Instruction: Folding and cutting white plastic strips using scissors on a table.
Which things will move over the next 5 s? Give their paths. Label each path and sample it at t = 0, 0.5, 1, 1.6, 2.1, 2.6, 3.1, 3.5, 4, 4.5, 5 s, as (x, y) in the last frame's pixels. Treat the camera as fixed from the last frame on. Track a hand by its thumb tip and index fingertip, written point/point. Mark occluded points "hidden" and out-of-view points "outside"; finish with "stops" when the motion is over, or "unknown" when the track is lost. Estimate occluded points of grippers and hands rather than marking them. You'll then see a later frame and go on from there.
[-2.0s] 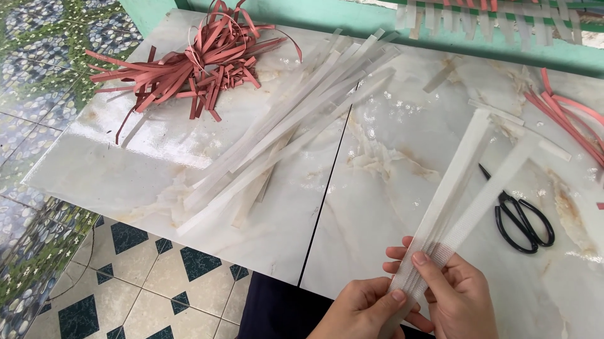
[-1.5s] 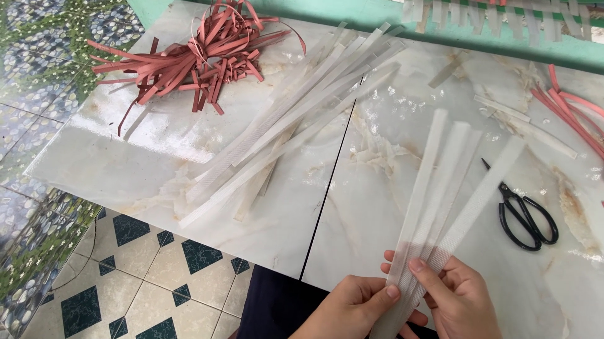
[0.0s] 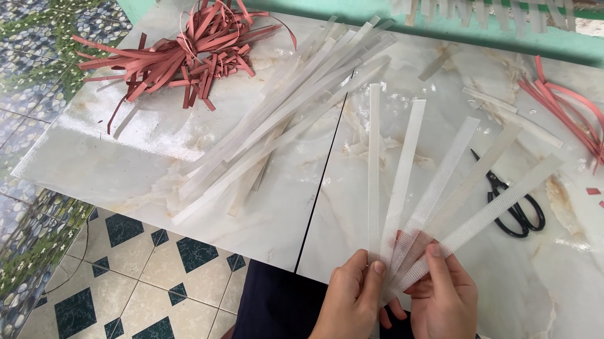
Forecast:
bundle of white plastic strips: (429, 202) (494, 244) (514, 241) (459, 280) (438, 279) (431, 281) (481, 200) (433, 206) (439, 197) (446, 211) (451, 214)
long white plastic strip: (278, 141) (278, 141) (278, 141) (278, 141) (278, 141) (278, 141) (278, 141) (279, 135) (370, 142) (499, 152) (505, 149)
left hand: (382, 263)/(387, 282) (403, 289)/(399, 316) (423, 316)/(405, 293) (422, 320)/(371, 304) (380, 257)/(381, 280) unknown
right hand: (434, 245)/(412, 241) (437, 242)/(411, 272) (515, 245)/(463, 276) (603, 239)/(522, 256) unknown

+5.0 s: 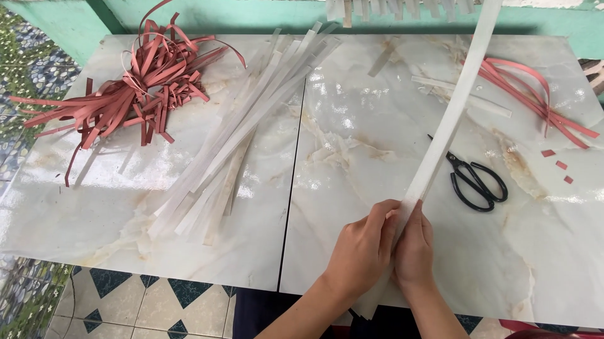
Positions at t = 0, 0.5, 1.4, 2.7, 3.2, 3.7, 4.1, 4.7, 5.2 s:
bundle of white plastic strips: (412, 202) (414, 197) (431, 199) (434, 197) (454, 210) (440, 236) (416, 238) (375, 270) (349, 272)
long white plastic strip: (445, 132) (449, 128) (463, 149) (477, 127) (509, 128) (509, 169) (482, 183) (480, 240) (451, 235)
left hand: (390, 219)/(396, 207) (396, 217)/(401, 206) (352, 232)/(362, 238) unknown
right hand: (419, 200)/(392, 224) (425, 202)/(392, 213) (429, 190)/(410, 201) (481, 167)/(426, 201) (495, 179)/(456, 201) (496, 186)/(456, 210) (457, 198)/(423, 220) (550, 219)/(464, 232) (441, 256)/(405, 224)

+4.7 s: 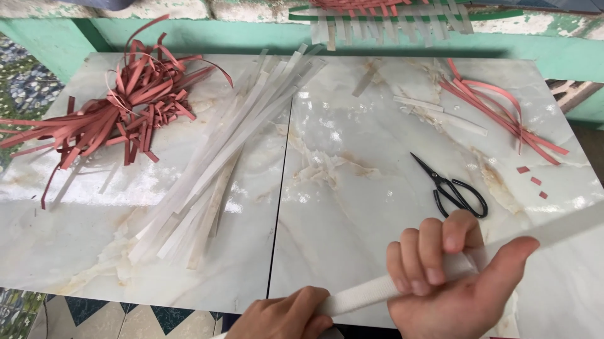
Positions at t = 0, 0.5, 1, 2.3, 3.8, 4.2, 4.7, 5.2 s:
black scissors: (448, 188) (448, 188) (448, 188) (448, 188) (445, 190) (440, 260) (425, 262) (422, 258)
bundle of white plastic strips: (363, 294) (337, 296) (318, 299) (289, 314) (269, 262) (275, 238) (290, 242) (291, 243)
long white plastic strip: (462, 264) (436, 258) (417, 266) (401, 278) (379, 245) (377, 206) (389, 213) (391, 221)
left hand: (326, 314)/(316, 305) (308, 316)/(301, 308) (295, 318)/(286, 310) (329, 330)/(352, 294) (356, 253)/(343, 266) (357, 210)/(355, 233) (380, 216)/(376, 240) (382, 224)/(374, 246)
right hand: (524, 246)/(446, 257) (425, 283)/(391, 249) (394, 264)/(372, 263) (386, 266)/(380, 277) (447, 209)/(459, 205) (444, 274)/(429, 275) (444, 283)/(411, 288) (428, 270)/(411, 284)

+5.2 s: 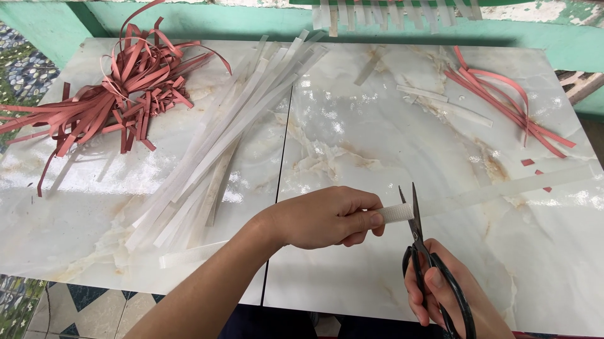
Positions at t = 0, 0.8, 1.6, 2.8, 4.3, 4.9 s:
black scissors: (422, 252) (404, 226) (394, 217) (386, 223) (455, 232) (467, 192)
bundle of white plastic strips: (288, 235) (283, 213) (276, 209) (269, 209) (281, 250) (335, 239)
long white plastic strip: (392, 214) (377, 193) (372, 188) (363, 193) hidden hidden
left hand: (381, 217)/(373, 240) (369, 199)/(360, 216) (361, 193)/(351, 209) (352, 197)/(342, 214) (393, 249)/(359, 258) (340, 249)/(314, 252)
right hand: (428, 265)/(410, 278) (395, 223)/(403, 255) (387, 214)/(397, 247) (376, 220)/(388, 250) (416, 239)/(414, 248) (453, 192)/(448, 204)

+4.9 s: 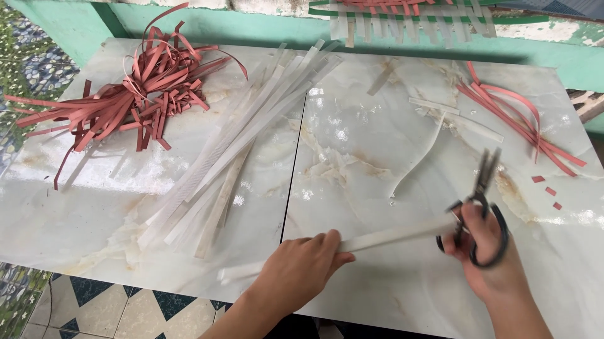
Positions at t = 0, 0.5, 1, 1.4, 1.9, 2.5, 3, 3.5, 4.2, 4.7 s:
black scissors: (478, 207) (423, 137) (436, 128) (447, 232) (472, 247) (433, 204) (430, 212) (461, 206) (458, 190) (450, 194)
bundle of white plastic strips: (344, 247) (302, 260) (232, 187) (230, 139) (232, 125) (352, 212) (363, 224) (373, 225) (395, 240) (408, 234)
short white plastic strip offcut: (424, 155) (419, 154) (423, 132) stops
left hand: (349, 257)/(323, 259) (303, 273)/(280, 279) (253, 199)/(223, 208) (242, 149)/(228, 143) (242, 136)/(238, 139) (377, 232)/(372, 241) (391, 227)/(389, 257) (384, 252)/(373, 281) (393, 261)/(367, 299) (397, 250)/(393, 298)
right hand: (464, 206)/(458, 217) (422, 157)/(434, 152) (417, 139)/(439, 144) (426, 235)/(430, 254) (449, 252)/(451, 273) (393, 214)/(394, 221) (391, 226)/(403, 227) (414, 218)/(425, 216) (410, 210)/(437, 211) (413, 215)/(402, 223)

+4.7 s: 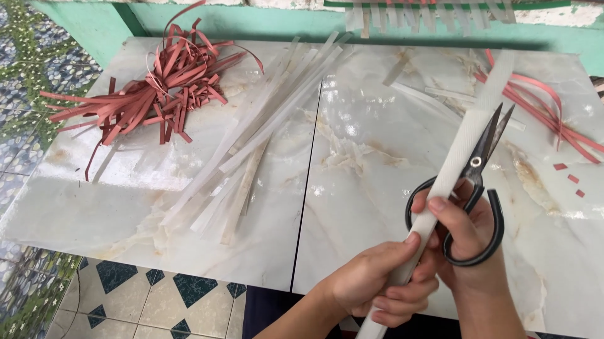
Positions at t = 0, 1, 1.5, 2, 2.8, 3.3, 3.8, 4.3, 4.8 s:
black scissors: (471, 177) (445, 282) (456, 310) (501, 210) (449, 263) (432, 310) (459, 247) (509, 163) (557, 134)
bundle of white plastic strips: (429, 217) (422, 289) (431, 294) (461, 236) (425, 270) (406, 294) (437, 239) (468, 213) (502, 198)
right hand: (433, 199)/(422, 207) (415, 303)/(405, 319) outside (458, 230)/(459, 237) (421, 289)/(415, 301) outside/(394, 335) (421, 270)/(424, 273) (464, 183)/(465, 199) (504, 151)/(507, 171)

